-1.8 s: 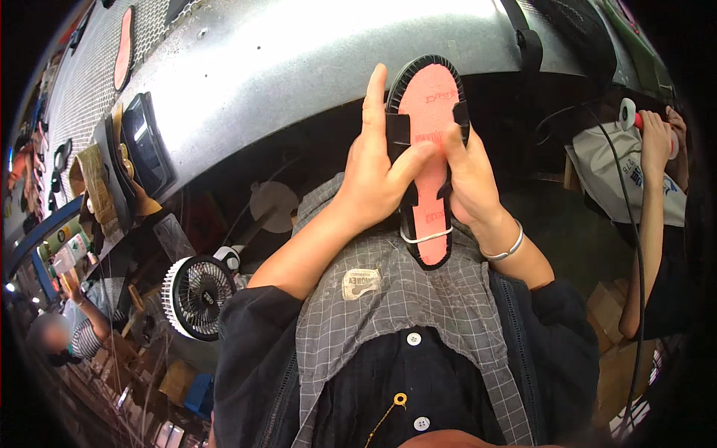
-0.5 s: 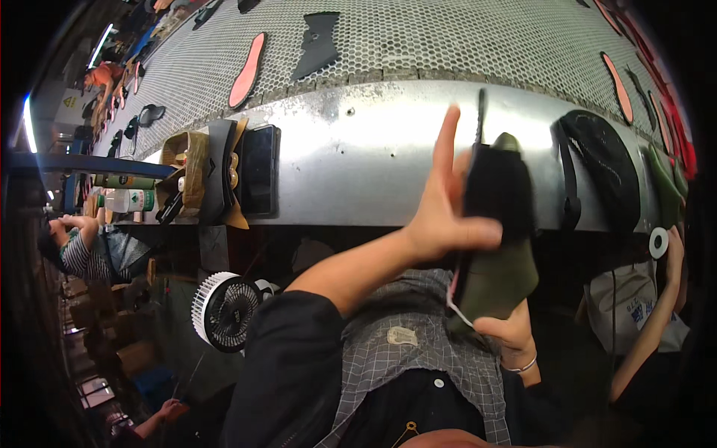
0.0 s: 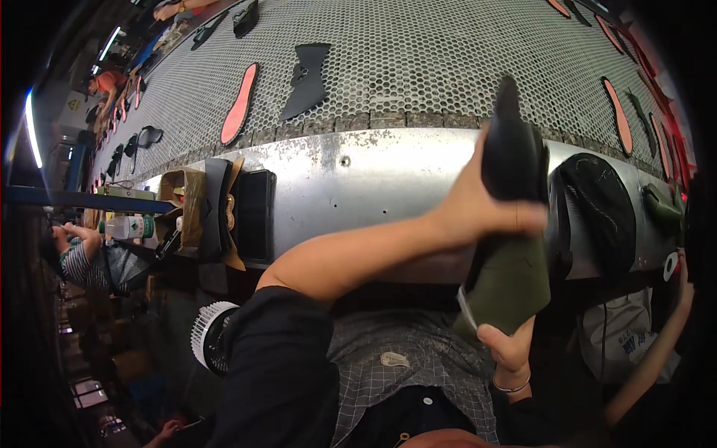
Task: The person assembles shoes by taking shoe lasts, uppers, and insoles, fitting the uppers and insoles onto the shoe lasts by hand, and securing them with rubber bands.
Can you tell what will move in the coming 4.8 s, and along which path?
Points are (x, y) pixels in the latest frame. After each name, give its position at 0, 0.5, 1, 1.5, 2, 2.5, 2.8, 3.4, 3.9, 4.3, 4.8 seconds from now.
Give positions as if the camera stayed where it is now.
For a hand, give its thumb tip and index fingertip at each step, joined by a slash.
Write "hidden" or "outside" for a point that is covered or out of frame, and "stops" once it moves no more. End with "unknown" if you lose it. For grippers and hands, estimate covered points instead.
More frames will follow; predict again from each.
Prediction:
green shoe last: (510, 274) (513, 229) (521, 229) (526, 221) (526, 221) (526, 221) (522, 244) (440, 273) (505, 325) (500, 309) (501, 313)
black sandal with pink underside: (512, 162) (395, 57) stops
pink and black insole: (239, 104) (239, 104) (234, 98) (382, 179) (376, 222) (401, 392) (423, 367) (446, 329) (493, 295) hidden hidden
black upper with rhinestone heart: (306, 81) (299, 79) (243, 104) (383, 184) (393, 187) (474, 209) (474, 209) (474, 209) (474, 209) (474, 209) (440, 193)
white rubber band: (466, 308) (494, 306) (521, 304) (546, 301) (546, 301) (535, 318) (528, 327) (509, 351) (478, 391) (472, 373) (473, 380)
left hand: (535, 199)/(516, 123) (309, 83)/(271, 74) (248, 103)/(233, 110) (385, 201)/(370, 194) (333, 257)/(349, 224) (325, 335)/(339, 311) (367, 334)/(412, 310) (433, 262)/(468, 233) (500, 328)/(525, 308) (477, 316)/(477, 302) (431, 215)/(439, 196)
right hand: (485, 332)/(501, 279) (521, 302)/(545, 252) (531, 294)/(551, 248) (459, 298)/(492, 247) (413, 240)/(412, 205) (537, 254)/(571, 219) (516, 304)/(550, 262) (514, 369)/(520, 371) (519, 355)/(536, 334) (475, 352)/(480, 343) (476, 353)/(481, 348)

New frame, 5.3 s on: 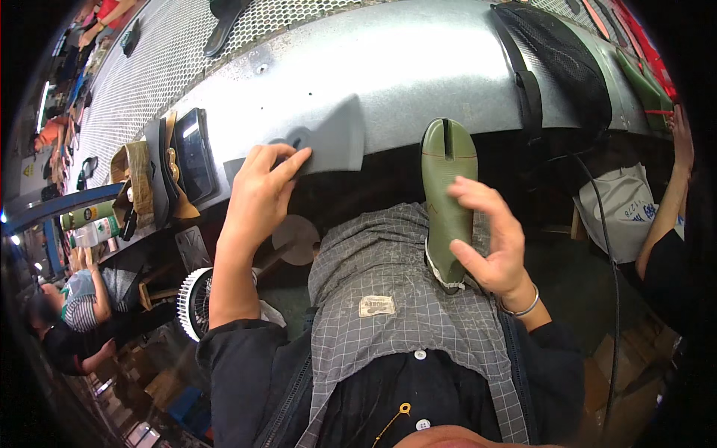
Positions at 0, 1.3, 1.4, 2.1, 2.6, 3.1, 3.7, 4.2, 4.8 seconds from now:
green shoe last: (449, 196) (452, 209) (459, 212) (494, 253) (489, 233) (419, 233) (410, 248) (418, 128) (431, 135)
pink and black insole: hidden (426, 254) (437, 154) (504, 180) (453, 244) (436, 198) (398, 205) (444, 193) (446, 208)
black upper with rhinestone heart: (305, 146) (447, 198) (449, 203) (489, 229) (493, 208) (428, 236) (414, 240) (416, 175) (418, 192)
white rubber band: (441, 280) (439, 288) (441, 286) (454, 297) (442, 275) (456, 281) (450, 289) (436, 266) (437, 268)
left hand: (285, 179)/(300, 148) (411, 163)/(420, 165) (419, 167)/(426, 169) (445, 262)/(435, 268) (454, 207)/(449, 176) (429, 185)/(424, 178) (389, 179)/(389, 183) (409, 159)/(414, 115) (439, 194)/(410, 139)
right hand: (453, 244)/(462, 204) (484, 182)/(478, 193) (485, 182)/(477, 188) (482, 215)/(477, 216) (509, 180)/(495, 185) (466, 196)/(478, 226) (462, 262)/(474, 266) (429, 235)/(441, 165) (465, 173)/(450, 162)

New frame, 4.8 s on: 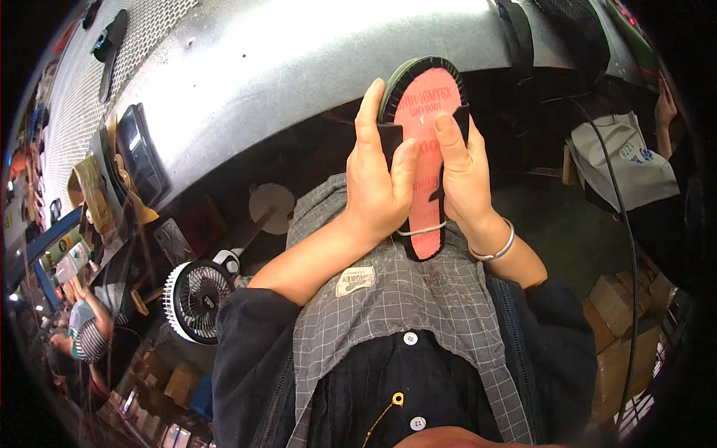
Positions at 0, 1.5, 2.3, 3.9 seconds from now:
green shoe last: (398, 76) (384, 142) (436, 14) outside
pink and black insole: (426, 157) (338, 150) (160, 2) (160, 2)
black upper with rhinestone heart: (391, 142) (361, 128) outside outside
pink and black insole: hidden hidden outside (339, 26)
white rubber band: (422, 231) (389, 226) hidden (468, 50)
left hand: (415, 145)/(371, 83) (403, 169)/(373, 92) outside outside
right hand: (445, 118)/(425, 106) (408, 230)/(405, 143) (485, 85)/(491, 25) (487, 36)/(453, 8)

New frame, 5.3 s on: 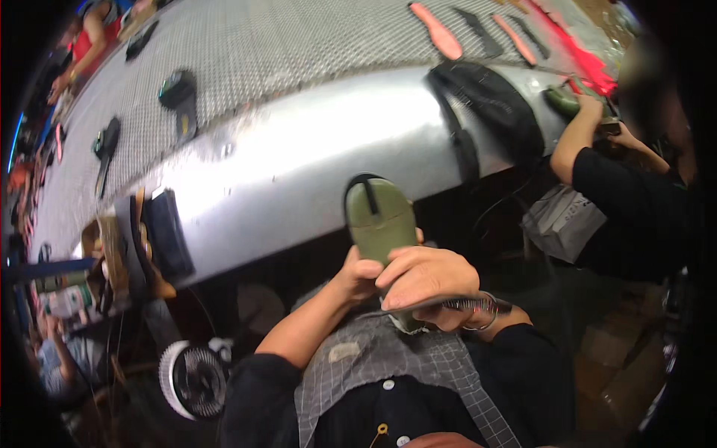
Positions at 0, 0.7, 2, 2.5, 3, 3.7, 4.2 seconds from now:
green shoe last: (382, 230) (389, 243) (410, 267) (449, 282) (457, 297) (386, 301) (384, 304)
pink and black insole: (353, 196) hidden (381, 212) (442, 226) (447, 261) (387, 258) (367, 258)
black upper with rhinestone heart: (448, 304) (435, 285) (391, 264) (438, 278) (439, 294) (390, 302) (386, 291)
white rubber band: hidden (407, 327) (406, 328) (416, 337) (408, 337) (419, 331) (423, 327)
left hand: (380, 262)/(408, 212) (349, 278)/(361, 275) (362, 242)/(369, 241) (400, 283)/(402, 271) (423, 310)/(404, 313) (392, 272)/(384, 256) (357, 254)/(354, 248)
right hand: (401, 310)/(395, 295) (393, 301)/(396, 286) (426, 229)/(418, 236) (410, 280)/(409, 273) (444, 247)/(435, 254) (415, 259)/(433, 275) (427, 297)/(436, 304)

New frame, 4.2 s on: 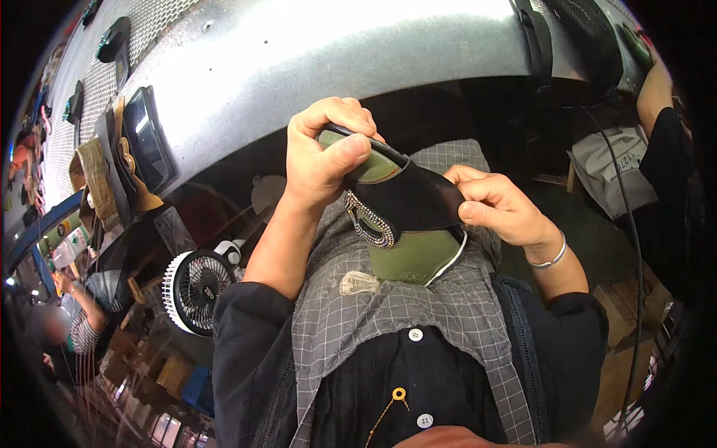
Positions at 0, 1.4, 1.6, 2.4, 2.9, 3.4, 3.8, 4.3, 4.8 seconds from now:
green shoe last: (401, 218) hidden hidden (393, 130) (469, 90) (474, 56) (519, 11) (524, 21) (536, 101)
pink and black insole: (387, 151) (427, 154) (429, 154) (333, 155) (367, 70) outside stops
black upper with rhinestone heart: (406, 205) (395, 136) (397, 136) (388, 151) (399, 49) outside stops
pink and black insole: hidden hidden hidden outside outside outside outside hidden (407, 124)
white rubber band: (450, 260) (437, 234) (437, 231) (438, 200) (438, 176) hidden hidden hidden (529, 219)
left hand: (369, 144)/(366, 136) (424, 165)/(385, 91) (426, 164)/(379, 91) (442, 201)/(396, 90) outside outside outside unknown
right hand: (459, 214)/(468, 225) (467, 137)/(441, 113) (458, 147)/(451, 111) (430, 214)/(434, 134) (488, 186)/(453, 87) (501, 167)/(503, 65) (524, 90)/(547, 32) (523, 94)/(548, 48) (523, 181)/(527, 119)

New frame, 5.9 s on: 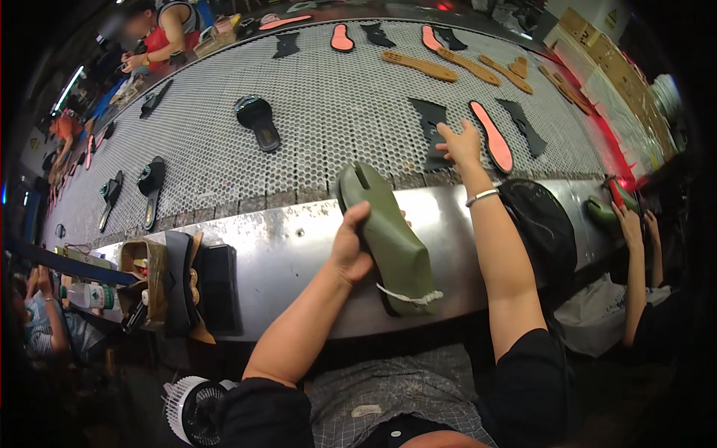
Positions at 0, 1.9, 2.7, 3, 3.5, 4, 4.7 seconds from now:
green shoe last: (389, 237) (447, 359) (467, 369) (485, 383) (489, 391) (445, 383) (439, 392)
pink and black insole: (361, 237) hidden (458, 327) (485, 345) (487, 365) (465, 347) (444, 359)
black upper with rhinestone heart: (432, 134) (448, 356) (456, 376) (474, 390) (492, 387) (441, 378) (434, 388)
white rubber band: (409, 298) (440, 416) (448, 413) (450, 423) (450, 418) (464, 413) (464, 414)
left hand: (363, 201)/(394, 203) (418, 342)/(417, 340) (441, 361)/(447, 344) (475, 372)/(485, 325) (459, 395)/(448, 399) (456, 344)/(453, 325) (433, 361)/(429, 348)
right hand: (436, 129)/(456, 123) (482, 338)/(477, 337) (479, 334)/(470, 344) (474, 360)/(463, 358) (498, 362)/(483, 349) (486, 349)/(482, 366) (466, 393)/(472, 395)

